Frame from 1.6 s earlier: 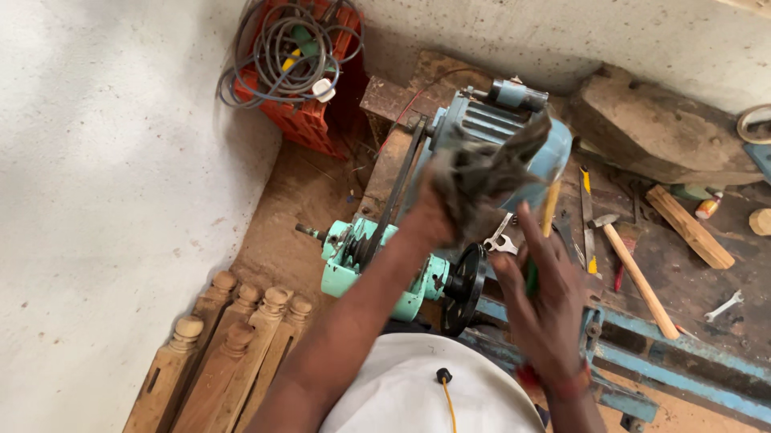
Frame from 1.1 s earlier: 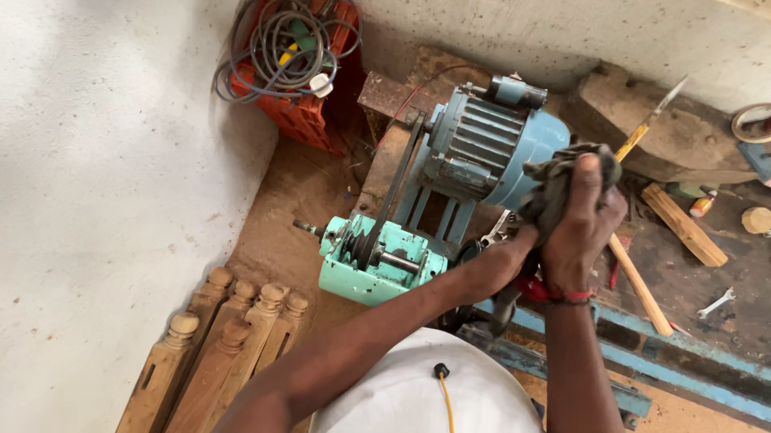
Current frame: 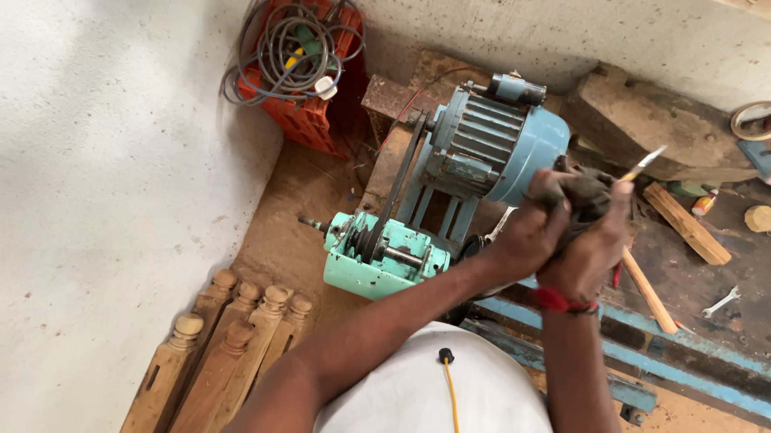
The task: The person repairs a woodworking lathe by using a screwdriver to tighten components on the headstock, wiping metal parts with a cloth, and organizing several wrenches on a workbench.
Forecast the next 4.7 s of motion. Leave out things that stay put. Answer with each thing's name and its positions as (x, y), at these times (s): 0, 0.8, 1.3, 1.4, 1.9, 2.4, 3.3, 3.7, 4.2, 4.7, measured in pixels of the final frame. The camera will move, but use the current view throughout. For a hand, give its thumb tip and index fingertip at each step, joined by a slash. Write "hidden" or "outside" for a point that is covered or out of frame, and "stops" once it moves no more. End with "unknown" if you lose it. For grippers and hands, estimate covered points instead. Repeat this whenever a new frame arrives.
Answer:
dark grey-green cloth rag: (578, 200) (645, 258) outside outside outside outside outside outside outside outside
screwdriver with green handle and yellow shaft: (629, 177) (734, 247) outside outside outside outside outside outside stops
left hand: (566, 198)/(574, 189) (543, 227)/(550, 249) outside outside outside outside outside/(761, 271) (757, 291)/(714, 262) (687, 315)/(662, 298) outside
right hand: (625, 192)/(582, 184) (720, 258)/(666, 239) outside outside outside outside outside (745, 332)/(747, 326) outside outside

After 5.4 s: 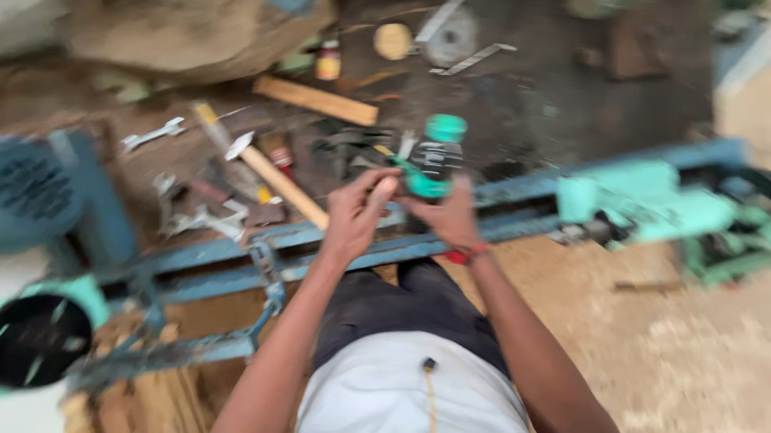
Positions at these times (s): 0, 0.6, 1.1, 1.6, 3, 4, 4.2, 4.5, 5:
dark grey-green cloth rag: (354, 148) (354, 148) (335, 121) (230, 243) outside outside outside outside outside
dark oil bottle with green cap and label: (434, 162) (491, 183) (443, 170) (328, 232) outside outside outside outside outside
left hand: (388, 182)/(386, 170) (363, 150)/(353, 138) (336, 144)/(327, 130) (282, 226)/(252, 203) outside outside outside outside outside
right hand: (400, 204)/(413, 175) (468, 206)/(484, 188) (436, 191)/(449, 160) (343, 241)/(342, 217) (5, 416)/outside outside outside outside outside

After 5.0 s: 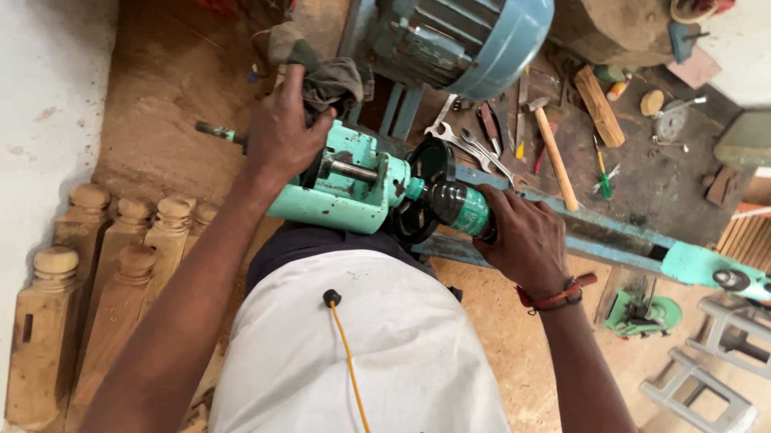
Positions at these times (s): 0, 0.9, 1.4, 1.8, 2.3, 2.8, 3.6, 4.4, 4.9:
dark grey-green cloth rag: (325, 82) (332, 76) (343, 87) (340, 86) (339, 85) (340, 88) (340, 87) (334, 79) (335, 79)
dark oil bottle with green cap and label: (458, 207) (647, 212) (466, 187) (561, 186) (666, 251) (526, 209) (480, 213) (472, 209) (473, 207)
left hand: (333, 111)/(306, 70) (338, 107)/(315, 62) (349, 121)/(324, 72) (347, 120)/(325, 75) (343, 120)/(318, 73) (346, 119)/(322, 71) (345, 117)/(318, 77) stops
right hand: (477, 237)/(478, 188) (591, 202)/(645, 200) (442, 205)/(492, 155) (509, 196)/(559, 181) (617, 236)/(684, 244) (528, 239)/(564, 184) (507, 245)/(508, 187) (504, 237)/(493, 185) (501, 237)/(494, 184)

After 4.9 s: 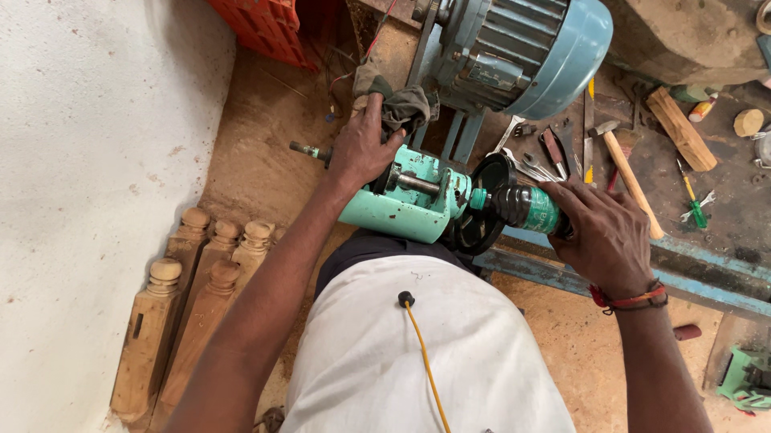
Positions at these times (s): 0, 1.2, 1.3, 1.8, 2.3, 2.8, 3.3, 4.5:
dark grey-green cloth rag: (395, 102) (395, 102) (395, 101) (256, 97) (258, 109) (265, 107) (268, 103) (269, 101)
dark oil bottle with green cap and label: (523, 208) (523, 206) (525, 203) (470, 158) (387, 142) (378, 145) (376, 144) (371, 144)
left hand: (402, 133)/(382, 102) (401, 132)/(382, 105) (399, 128)/(380, 102) (262, 112)/(247, 96) (262, 123)/(254, 107) (269, 120)/(256, 104) (271, 119)/(254, 104) (275, 118)/(261, 105)
right hand: (552, 237)/(543, 184) (551, 236)/(543, 183) (547, 235)/(542, 182) (484, 187)/(480, 129) (418, 162)/(387, 115) (416, 157)/(380, 117) (412, 154)/(375, 115) (411, 145)/(371, 114)

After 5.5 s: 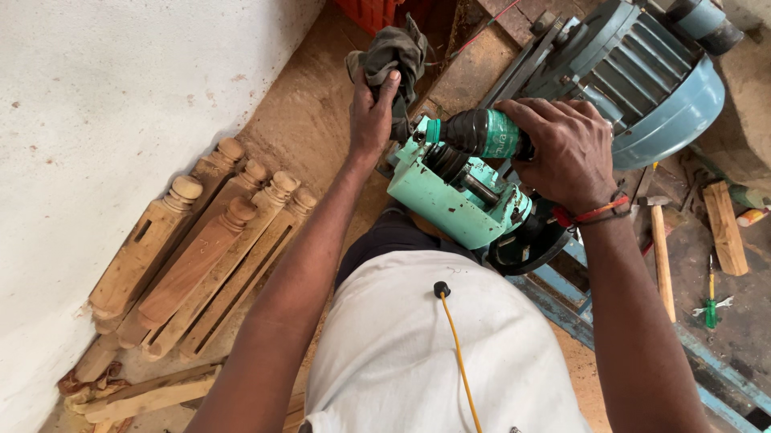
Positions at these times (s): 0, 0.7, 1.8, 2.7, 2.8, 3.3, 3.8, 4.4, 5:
dark grey-green cloth rag: (392, 60) (392, 60) (549, 109) (653, 150) (659, 148) hidden hidden (590, 5) (623, 17)
dark oil bottle with green cap and label: (481, 133) (480, 134) (637, 106) (667, 212) (671, 212) (610, 126) (553, 46) (618, 45) (640, 68)
black lathe faceplate on spindle: (529, 239) (529, 239) (529, 239) (529, 239) (529, 239) (534, 233) (596, 199) (599, 225) (611, 220)
left hand: (393, 75)/(381, 59) (393, 75)/(377, 56) (557, 199)/(569, 122) (626, 270)/(653, 153) (621, 258)/(640, 158) unknown
right hand: (520, 151)/(498, 107) (521, 157)/(499, 108) (572, 141)/(599, 113) (602, 208)/(583, 198) (603, 201)/(585, 190) (548, 207)/(549, 210) (582, 245)/(585, 244) (535, 273)/(551, 258) (552, 236)/(571, 224)

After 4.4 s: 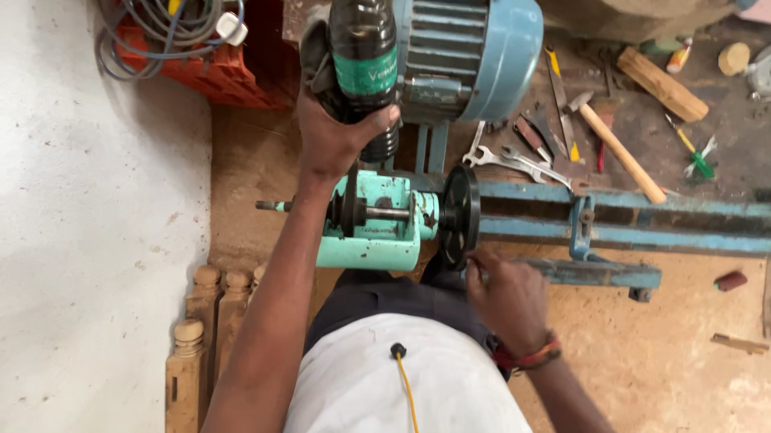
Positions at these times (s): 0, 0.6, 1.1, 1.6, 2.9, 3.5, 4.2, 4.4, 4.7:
dark grey-green cloth rag: (317, 60) (350, 48) (373, 49) (384, 54) (402, 46) (399, 56) (405, 58) (406, 62) (416, 72)
dark oil bottle with green cap and label: (365, 70) (398, 72) (421, 74) (430, 78) (446, 69) (444, 82) (450, 90) (452, 89) (460, 98)
black lathe faceplate on spindle: (459, 218) (468, 205) (474, 217) (478, 206) (480, 195) (477, 201) (480, 193) (481, 193) (486, 215)
left hand: (393, 114)/(370, 67) (421, 116)/(392, 52) (439, 118)/(405, 48) (446, 126)/(422, 64) (456, 122)/(426, 54) (460, 131)/(433, 66) (459, 137)/(433, 71) (459, 137)/(430, 69) (469, 140)/(450, 83)
right hand: (474, 251)/(480, 229) (472, 206)/(481, 183) (460, 169)/(472, 171) (493, 184)/(499, 180) (477, 255)/(480, 216) (463, 190)/(474, 161) (468, 171)/(476, 148) (478, 251)/(479, 224) (459, 162)/(476, 162)

